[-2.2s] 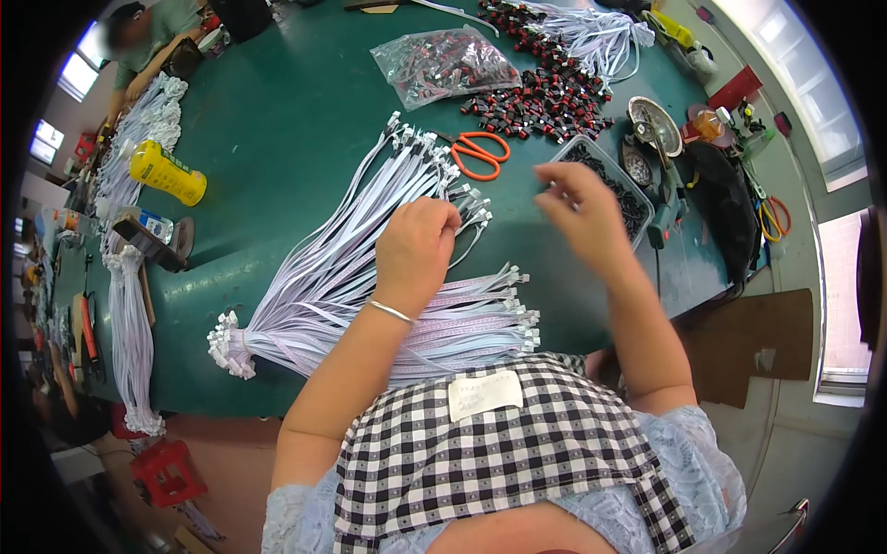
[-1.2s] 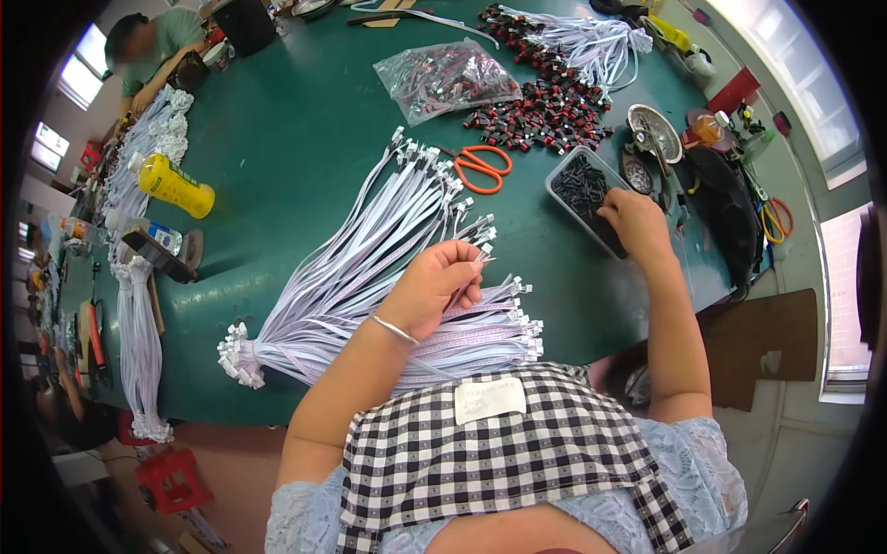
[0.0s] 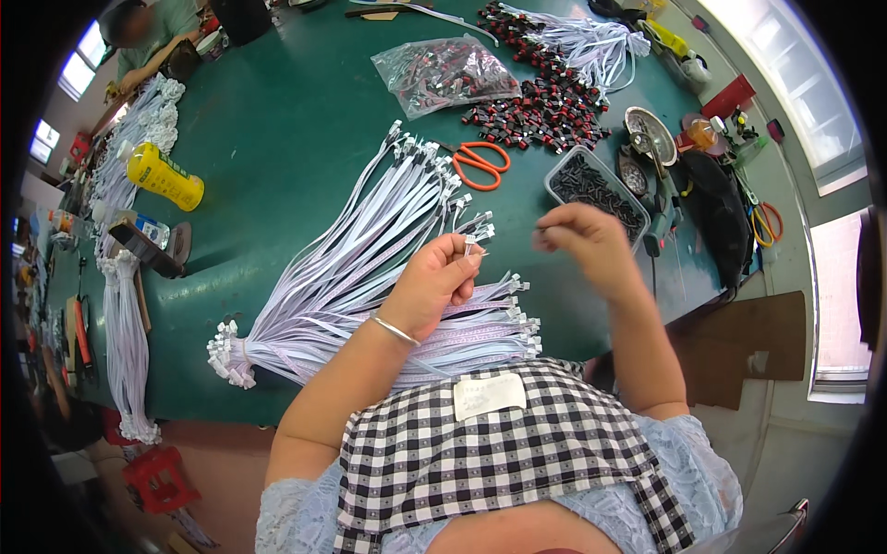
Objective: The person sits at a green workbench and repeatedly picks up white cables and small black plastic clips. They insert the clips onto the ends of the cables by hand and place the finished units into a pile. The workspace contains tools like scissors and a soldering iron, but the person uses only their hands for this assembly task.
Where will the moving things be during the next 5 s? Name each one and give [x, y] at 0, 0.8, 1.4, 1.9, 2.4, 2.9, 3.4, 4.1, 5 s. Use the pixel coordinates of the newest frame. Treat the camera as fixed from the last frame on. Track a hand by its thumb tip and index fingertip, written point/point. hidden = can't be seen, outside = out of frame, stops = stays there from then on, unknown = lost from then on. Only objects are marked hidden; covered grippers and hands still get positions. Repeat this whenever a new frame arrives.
white ribbon cable: [470, 249] [471, 248] [474, 248] [483, 260] [488, 253] [481, 222] [470, 235] hidden hidden
white ribbon cable: hidden hidden hidden hidden hidden hidden hidden [499, 268] [471, 257]
small black clip: [539, 233] [492, 248] [489, 251] hidden hidden hidden hidden hidden hidden
left hand: [477, 256]/[480, 254] [478, 256]/[478, 254] [480, 258]/[480, 253] [477, 286]/[477, 253] [476, 273]/[468, 246] [470, 244]/[462, 228] [456, 244]/[453, 235] [488, 278]/[490, 265] [470, 269]/[467, 259]
right hand: [548, 233]/[541, 223] [497, 245]/[494, 247] [493, 250]/[491, 252] [496, 253]/[500, 252] [495, 256]/[497, 254] [482, 233]/[489, 234] [592, 201]/[593, 191] [584, 201]/[594, 197] [498, 249]/[492, 245]

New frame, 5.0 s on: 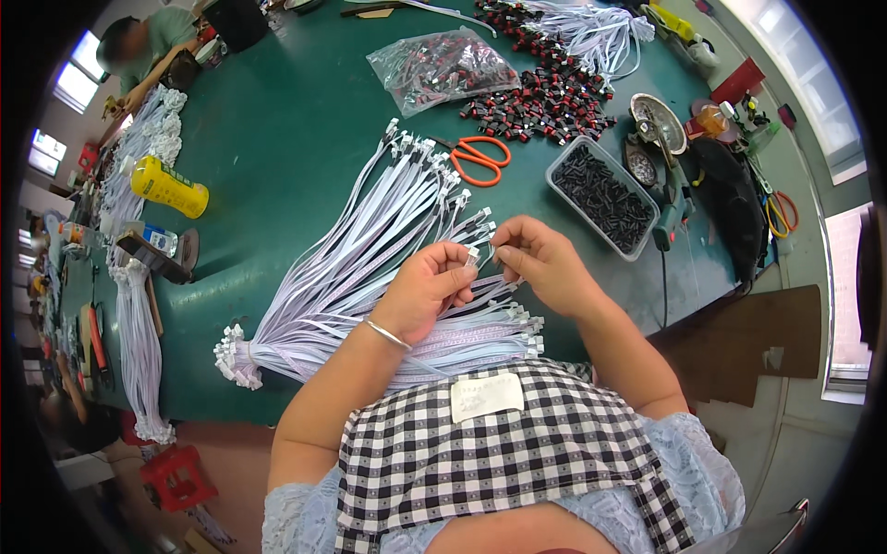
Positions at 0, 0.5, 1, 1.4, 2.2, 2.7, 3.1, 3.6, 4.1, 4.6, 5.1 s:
white ribbon cable: [473, 258] [470, 257] [468, 255] [468, 255] [479, 265] [475, 223] [464, 219] hidden hidden hidden hidden
white ribbon cable: hidden hidden hidden hidden hidden hidden [491, 274] [482, 264] [463, 231] [465, 239] hidden
small black clip: [493, 251] [481, 249] [481, 254] [477, 257] hidden hidden hidden hidden hidden hidden hidden
left hand: [471, 269]/[469, 259] [471, 270]/[468, 262] [470, 268]/[467, 261] [471, 271]/[468, 259] [472, 288]/[468, 247] [463, 245]/[464, 221] [452, 226]/[450, 216] [462, 281]/[456, 273] [447, 235]/[437, 232] [453, 267]/[447, 247] [484, 283]/[479, 269]
right hand: [501, 249]/[495, 244] [487, 246]/[487, 236] [490, 250]/[482, 244] [484, 253]/[478, 246] [483, 279]/[479, 201] [490, 253]/[477, 183] [611, 211]/[612, 200] [611, 201]/[612, 194] [493, 310]/[492, 298] [475, 341]/[477, 334] [574, 265]/[576, 257]

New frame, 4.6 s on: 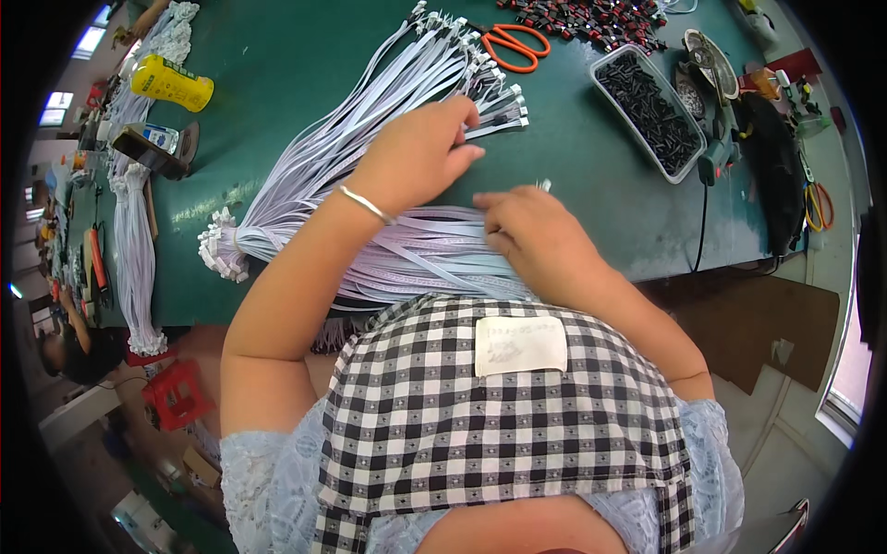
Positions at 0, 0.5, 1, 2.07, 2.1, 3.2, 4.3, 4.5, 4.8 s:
white ribbon cable: hidden [526, 163] [520, 161] [510, 156] [510, 157] [511, 118] hidden hidden hidden
white ribbon cable: hidden hidden hidden hidden hidden [526, 192] [527, 162] [529, 182] [513, 164]
small black clip: hidden hidden [563, 165] [530, 166] [527, 165] hidden hidden hidden hidden
left hand: [475, 151]/[469, 128] [508, 177]/[504, 162] [518, 175]/[523, 173] [510, 171]/[514, 169] [511, 172]/[514, 168] [503, 150]/[499, 141] [502, 166]/[507, 154] [506, 182]/[511, 171] [502, 167]/[509, 168]
right hand: [491, 238]/[494, 228] [614, 172]/[616, 164] [571, 166]/[563, 159] [539, 173]/[536, 161] [538, 175]/[535, 163] [653, 132]/[655, 119] [611, 201]/[607, 195] [616, 182]/[607, 168] [554, 154]/[548, 144]

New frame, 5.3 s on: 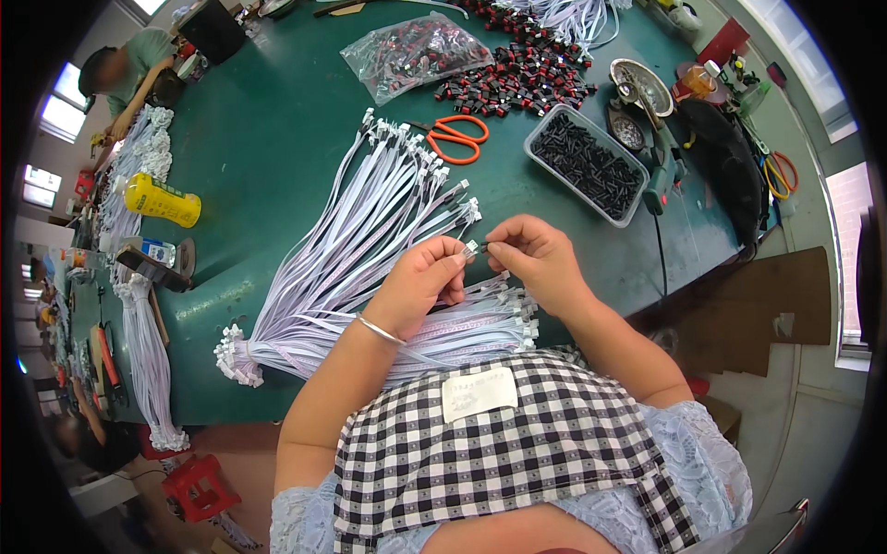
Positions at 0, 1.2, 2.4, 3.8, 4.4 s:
white ribbon cable: hidden hidden hidden [487, 251] [467, 251]
left hand: [462, 257]/[468, 259] [462, 254]/[468, 257] [462, 276]/[464, 251] [473, 265]/[475, 254] [469, 266]/[468, 256]
right hand: [491, 248]/[489, 239] [490, 254]/[488, 248] [483, 261]/[479, 230] [586, 181]/[592, 175] [536, 241]/[531, 235]

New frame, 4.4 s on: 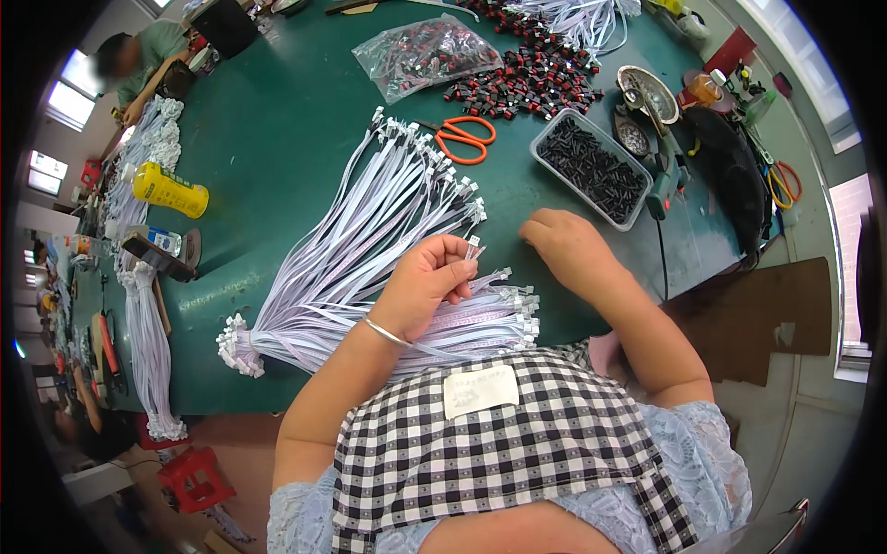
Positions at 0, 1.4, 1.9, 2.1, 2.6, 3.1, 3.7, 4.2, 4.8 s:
white ribbon cable: [471, 249] [464, 250] [474, 261] [485, 265] [490, 237] [466, 213] hidden hidden hidden
white ribbon cable: hidden hidden hidden hidden hidden [490, 276] [488, 253] [471, 243] [467, 242]
small black clip: hidden [481, 246] [478, 281] hidden hidden hidden hidden hidden hidden
left hand: [472, 264]/[472, 254] [469, 261]/[467, 261] [475, 282]/[476, 261] [473, 283]/[473, 258] [471, 251]/[465, 226] [457, 223]/[452, 213] [479, 264]/[478, 259] [472, 256]/[469, 249] [466, 256]/[468, 250]
right hand: [540, 242]/[534, 236] [492, 245]/[484, 240] [497, 254]/[489, 240] [497, 262]/[485, 225] [489, 249]/[477, 208] [609, 192]/[607, 183] [606, 180]/[603, 178] [559, 246]/[558, 236] [499, 243]/[494, 234]

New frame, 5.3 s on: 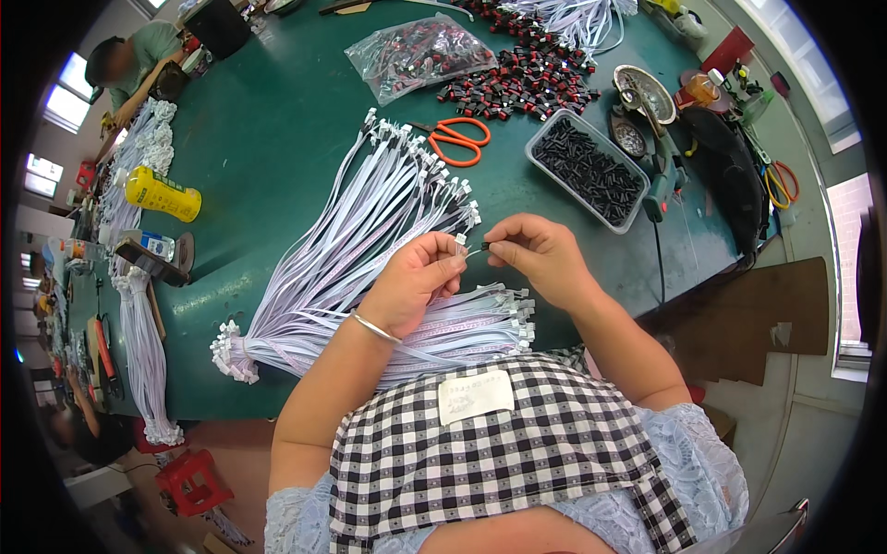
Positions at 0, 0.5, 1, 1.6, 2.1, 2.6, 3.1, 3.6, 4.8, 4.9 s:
white ribbon cable: [463, 247] [464, 248] [466, 250] [468, 252] [467, 251] [470, 256] [436, 188] hidden hidden hidden
white ribbon cable: hidden hidden hidden hidden hidden hidden [476, 276] [476, 276] [466, 254] [466, 254]
left hand: [461, 261]/[462, 254] [461, 260]/[463, 254] [466, 261]/[465, 255] [467, 263]/[470, 258] [467, 262]/[469, 258] [452, 279]/[458, 256] [428, 214]/[422, 204] [440, 237]/[433, 222] [465, 264]/[476, 250] [464, 264]/[475, 250]
right hand: [493, 247]/[487, 240] [491, 250]/[485, 242] [490, 252]/[483, 245] [491, 256]/[486, 248] [493, 257]/[488, 248] [486, 260]/[487, 220] [497, 215]/[488, 173] [594, 196]/[595, 186] [581, 183]/[588, 175] [583, 179]/[593, 172]

